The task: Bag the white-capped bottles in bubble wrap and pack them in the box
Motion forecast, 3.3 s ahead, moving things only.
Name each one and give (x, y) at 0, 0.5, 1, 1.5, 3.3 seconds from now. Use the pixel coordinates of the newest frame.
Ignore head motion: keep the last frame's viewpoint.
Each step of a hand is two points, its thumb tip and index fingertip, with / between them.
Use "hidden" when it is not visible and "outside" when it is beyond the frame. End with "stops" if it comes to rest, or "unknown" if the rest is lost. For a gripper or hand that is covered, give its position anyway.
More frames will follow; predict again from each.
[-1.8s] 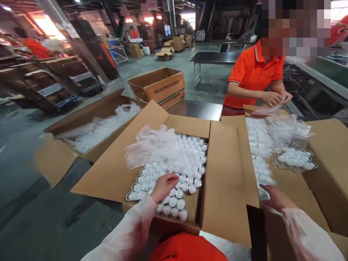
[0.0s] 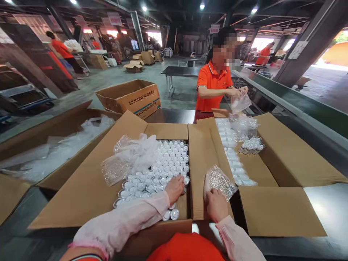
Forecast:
white-capped bottle: (183, 189) (203, 199) (203, 193) (210, 184) (205, 192)
clear bubble wrap bag: (219, 183) (216, 190) (217, 188) (221, 185) (201, 179)
left hand: (181, 185)/(181, 186) (197, 206)/(201, 195) (204, 194)/(202, 203) (211, 192)/(207, 194) (200, 192)/(201, 177)
right hand: (213, 199)/(208, 198) (211, 205)/(210, 203) (214, 197)/(208, 191) (211, 197)/(206, 191) (214, 178)/(212, 186)

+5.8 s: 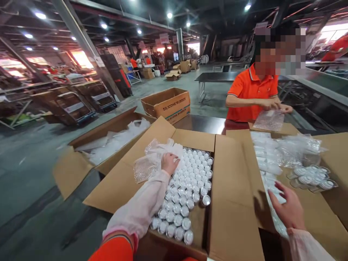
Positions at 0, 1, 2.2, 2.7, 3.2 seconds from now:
white-capped bottle: hidden hidden (207, 206) (226, 236) (223, 229)
clear bubble wrap bag: (166, 152) (229, 215) hidden (251, 239) (245, 224)
left hand: (179, 159)/(177, 157) (202, 185)/(200, 183) (204, 213)/(207, 208) (213, 236)/(223, 228) (222, 237)/(221, 241)
right hand: (269, 190)/(272, 183) (238, 209)/(241, 212) unknown

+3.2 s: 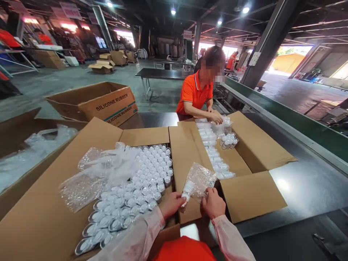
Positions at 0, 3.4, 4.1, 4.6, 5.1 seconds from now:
white-capped bottle: (186, 193) hidden (188, 202) (217, 164) (218, 163)
clear bubble wrap bag: (200, 181) hidden (188, 202) (217, 164) (218, 163)

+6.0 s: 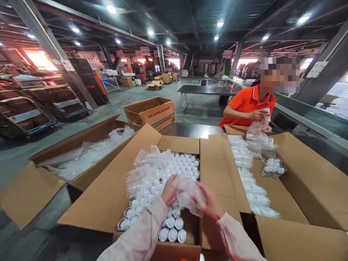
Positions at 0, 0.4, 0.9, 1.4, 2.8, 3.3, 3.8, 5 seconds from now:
white-capped bottle: hidden hidden hidden hidden (204, 210) (220, 220) hidden (223, 209)
clear bubble wrap bag: (190, 196) (220, 215) (224, 215) (231, 213) hidden (237, 214) (234, 221) (227, 201)
clear bubble wrap bag: (182, 188) (168, 190) stops
left hand: (184, 177)/(180, 178) (194, 200)/(191, 195) (189, 202)/(193, 200) (193, 195)/(196, 195) (200, 218)/(205, 211) (219, 225)/(221, 218) unknown
right hand: (193, 197)/(194, 182) (229, 198)/(231, 204) (218, 241)/(217, 220) (222, 230)/(224, 230) unknown

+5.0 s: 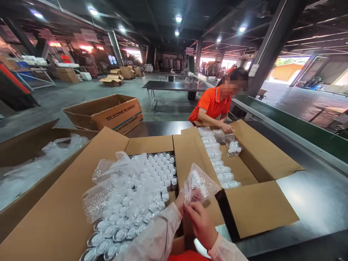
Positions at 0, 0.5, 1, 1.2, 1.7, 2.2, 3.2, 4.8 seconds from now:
white-capped bottle: (198, 193) (194, 200) (188, 210) (194, 204) (195, 204) (197, 201) (215, 160) hidden
clear bubble wrap bag: (200, 185) (191, 197) (188, 207) (195, 189) (194, 194) (197, 200) (215, 160) hidden
right hand: (193, 214)/(184, 204) (178, 224)/(169, 218) (198, 206)/(196, 204) (200, 194)/(202, 202) (199, 196)/(196, 198) unknown

